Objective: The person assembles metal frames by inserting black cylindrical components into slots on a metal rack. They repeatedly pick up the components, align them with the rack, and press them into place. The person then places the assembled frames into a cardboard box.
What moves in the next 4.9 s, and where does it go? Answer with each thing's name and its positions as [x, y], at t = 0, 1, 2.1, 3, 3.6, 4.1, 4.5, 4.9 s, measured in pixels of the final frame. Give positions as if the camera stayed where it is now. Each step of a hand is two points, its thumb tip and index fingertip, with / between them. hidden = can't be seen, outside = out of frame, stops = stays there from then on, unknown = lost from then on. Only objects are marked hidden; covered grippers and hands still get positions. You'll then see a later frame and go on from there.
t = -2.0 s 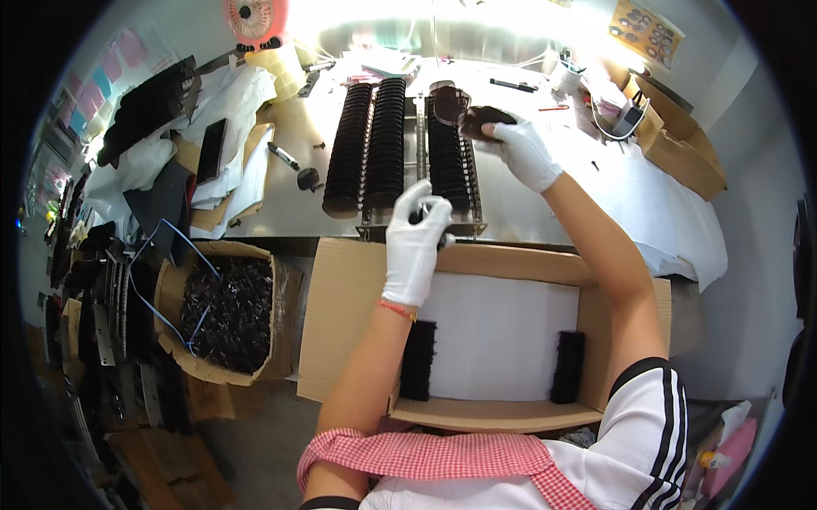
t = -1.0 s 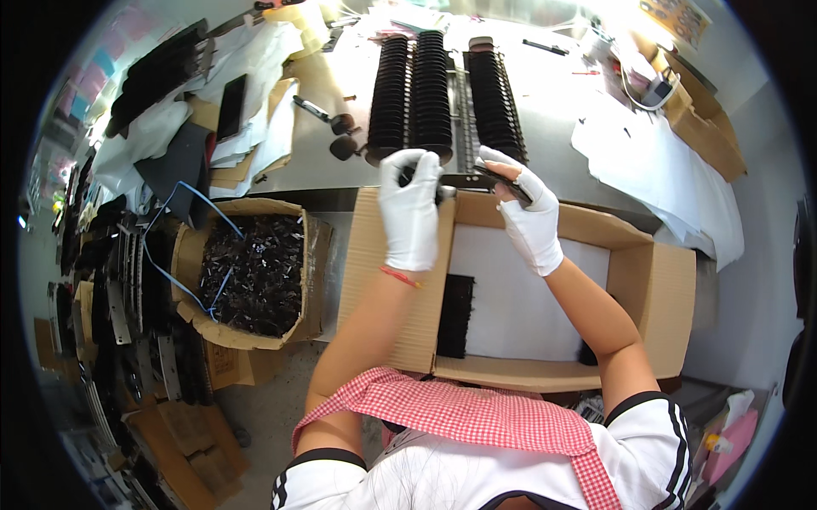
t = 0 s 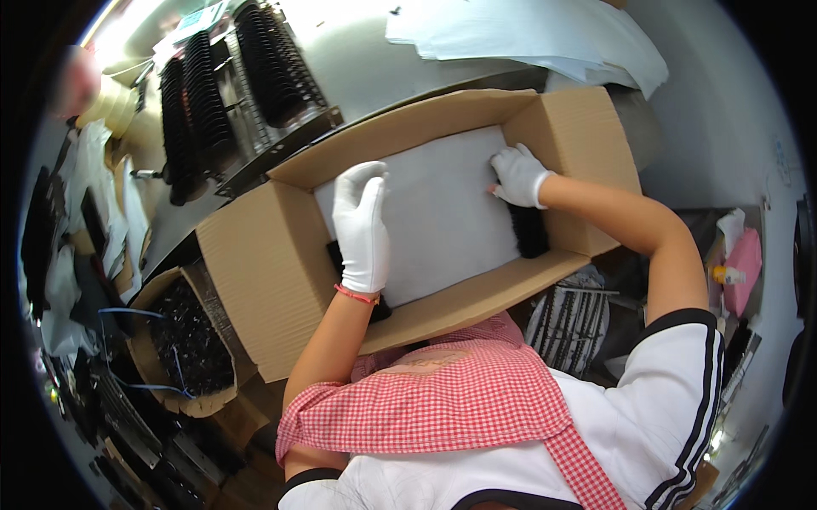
stack of dark lenses: [207, 94] [207, 94] [207, 94] [191, 95] [288, 123] [287, 123] [253, 124] [294, 122]
left hand: [379, 181]/[380, 168] [258, 163]/[251, 159] [286, 128]/[281, 125] [281, 117]/[284, 110] [284, 124]/[285, 122] [285, 126]/[298, 121] [208, 130]/[217, 117] [286, 123]/[280, 119]
right hand: [493, 189]/[499, 163] [243, 153]/[215, 129] [228, 105]/[239, 60] [212, 94]/[185, 95] [218, 83]/[220, 49] [216, 97]/[183, 99] [253, 140]/[208, 131] [207, 69]/[210, 34]

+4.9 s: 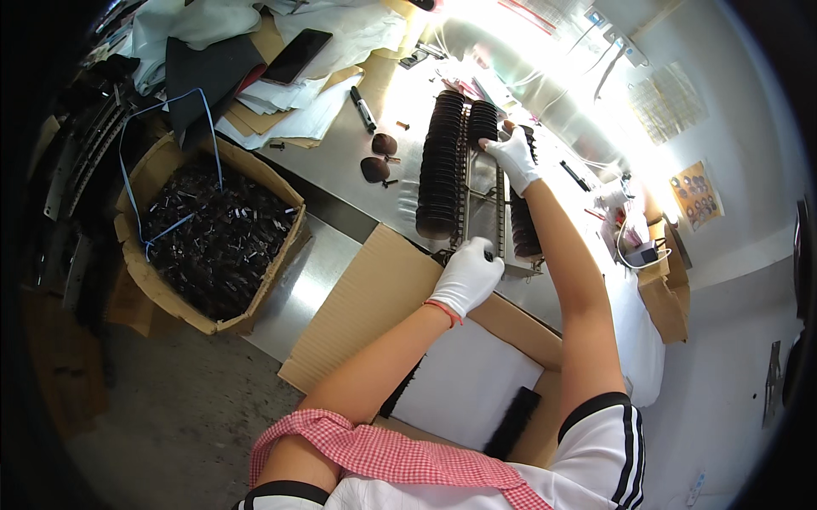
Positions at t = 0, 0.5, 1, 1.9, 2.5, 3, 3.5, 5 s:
stack of dark lenses: [488, 255] [490, 254] [498, 257] [494, 264] [510, 278] [527, 366] [529, 385] [541, 388]
stack of dark lenses: [442, 163] [442, 163] [442, 163] [442, 163] [442, 163] [442, 163] [442, 163] [460, 268]
left hand: [493, 256]/[485, 243] [495, 269]/[494, 261] [507, 221]/[500, 208] [503, 271]/[495, 266] [500, 248]/[503, 224] [533, 353]/[534, 352] [457, 267]/[467, 244] [454, 276]/[436, 264]
right hand: [481, 139]/[505, 121] [467, 146]/[470, 119] [520, 164]/[514, 138] [464, 120]/[461, 103] [518, 257]/[510, 229] [528, 374]/[533, 353] [516, 393]/[534, 368] [459, 284]/[476, 248]

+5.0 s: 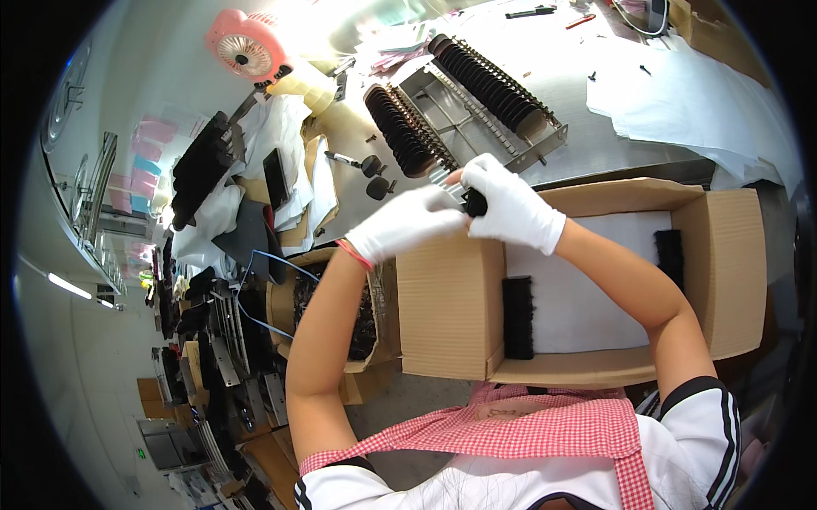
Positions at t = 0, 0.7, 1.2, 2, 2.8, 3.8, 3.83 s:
stack of dark lenses: [475, 201] [489, 148] [456, 189] [478, 172] [491, 134] [473, 201] [478, 191]
left hand: [455, 221]/[446, 220] [432, 155]/[420, 146] [454, 163]/[468, 158] [407, 141]/[368, 126] [410, 122]/[392, 122] [481, 208]/[487, 210] [467, 203]/[472, 204]
right hand: [469, 221]/[453, 184] [481, 157]/[472, 131] [449, 220]/[432, 146] [478, 179]/[475, 161] [476, 142]/[472, 120] [469, 224]/[442, 188] [471, 212]/[447, 176]

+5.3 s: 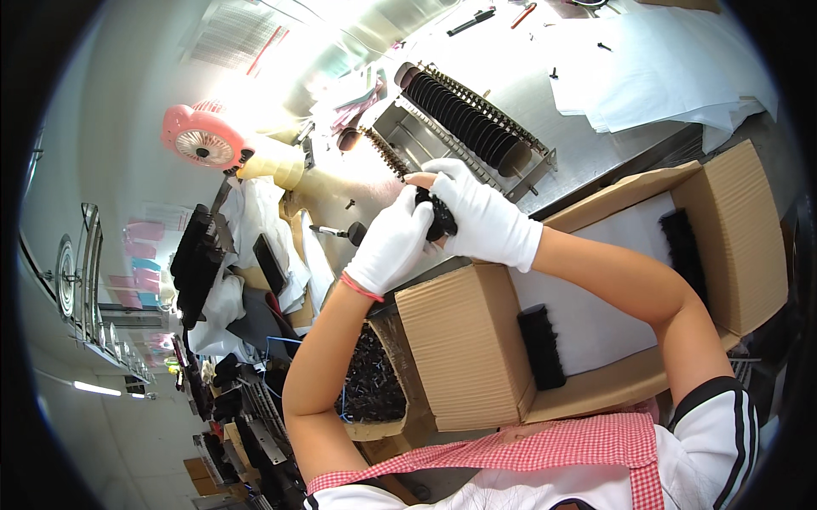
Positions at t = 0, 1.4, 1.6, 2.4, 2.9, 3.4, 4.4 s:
stack of dark lenses: [437, 214] [498, 257] [536, 299] [518, 297] [531, 309] stops
left hand: [428, 217]/[430, 204] [489, 220]/[487, 214] [551, 267]/[544, 242] [545, 273]/[540, 288] [491, 205]/[485, 186] [526, 170]/[472, 148] [473, 166]/[461, 155]
right hand: [435, 240]/[416, 181] [498, 270]/[482, 220] [538, 305]/[521, 249] [599, 304]/[584, 279] [523, 241]/[521, 230] [463, 236]/[464, 237] [452, 241]/[443, 222]

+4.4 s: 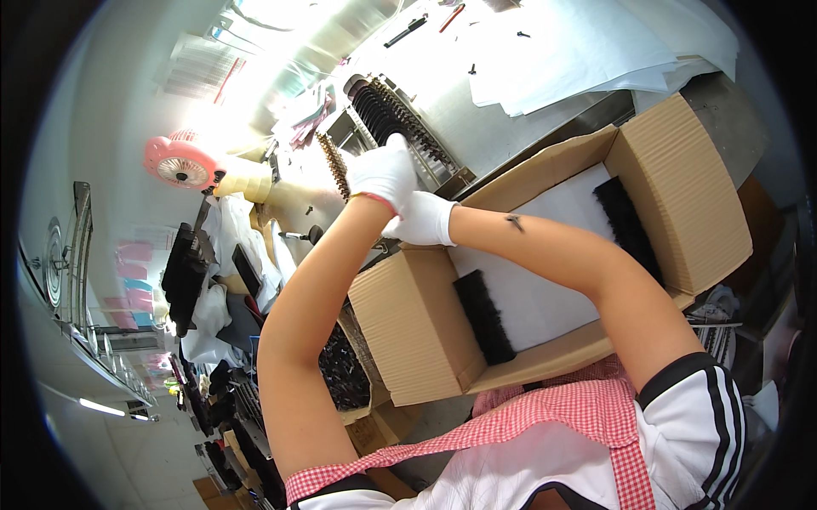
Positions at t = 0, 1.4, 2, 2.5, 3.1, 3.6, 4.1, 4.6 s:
stack of dark lenses: [383, 117] [409, 203] [389, 185] [392, 180] [394, 190] [394, 161] [392, 163] [385, 176]
left hand: [396, 165]/[387, 157] [408, 136]/[403, 138] [391, 181]/[383, 171] [381, 120]/[358, 104] [385, 115]/[363, 112] [360, 125]/[356, 121] [368, 143]/[373, 152] [365, 91]/[358, 84]
right hand: [388, 232]/[380, 217] [421, 220]/[386, 206] [380, 203]/[372, 150] [394, 197]/[390, 172] [405, 204]/[388, 186] [386, 180]/[385, 146] [387, 181]/[381, 144] [394, 189]/[382, 156]

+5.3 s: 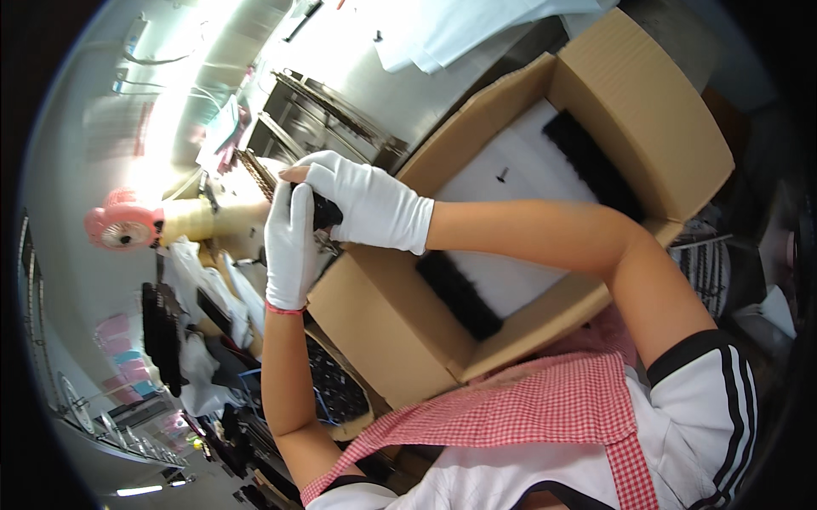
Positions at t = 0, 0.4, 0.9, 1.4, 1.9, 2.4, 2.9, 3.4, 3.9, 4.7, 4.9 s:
metal slotted rack: [322, 143] [322, 143] [322, 143] [322, 143] [245, 143] [258, 330] [288, 404] [310, 401] [290, 360] [410, 252] [327, 206]
stack of dark lenses: [322, 209] [428, 239] [419, 246] [420, 254] [421, 265] stops
left hand: [306, 189]/[314, 180] [450, 254]/[441, 225] [441, 240]/[434, 238] [454, 234]/[439, 214] [310, 244]/[274, 247] [263, 380]/[206, 386] [289, 414]/[255, 405] [312, 420]/[274, 409] [307, 421]/[267, 398] [344, 309]/[306, 217] [278, 280]/[220, 184]
right hand: [327, 228]/[289, 175] [474, 271]/[433, 202] [514, 173]/[514, 165] [354, 204]/[327, 190] [239, 161]/[240, 147] [269, 310]/[292, 282] [312, 126]/[309, 129] [253, 282]/[261, 281] unknown

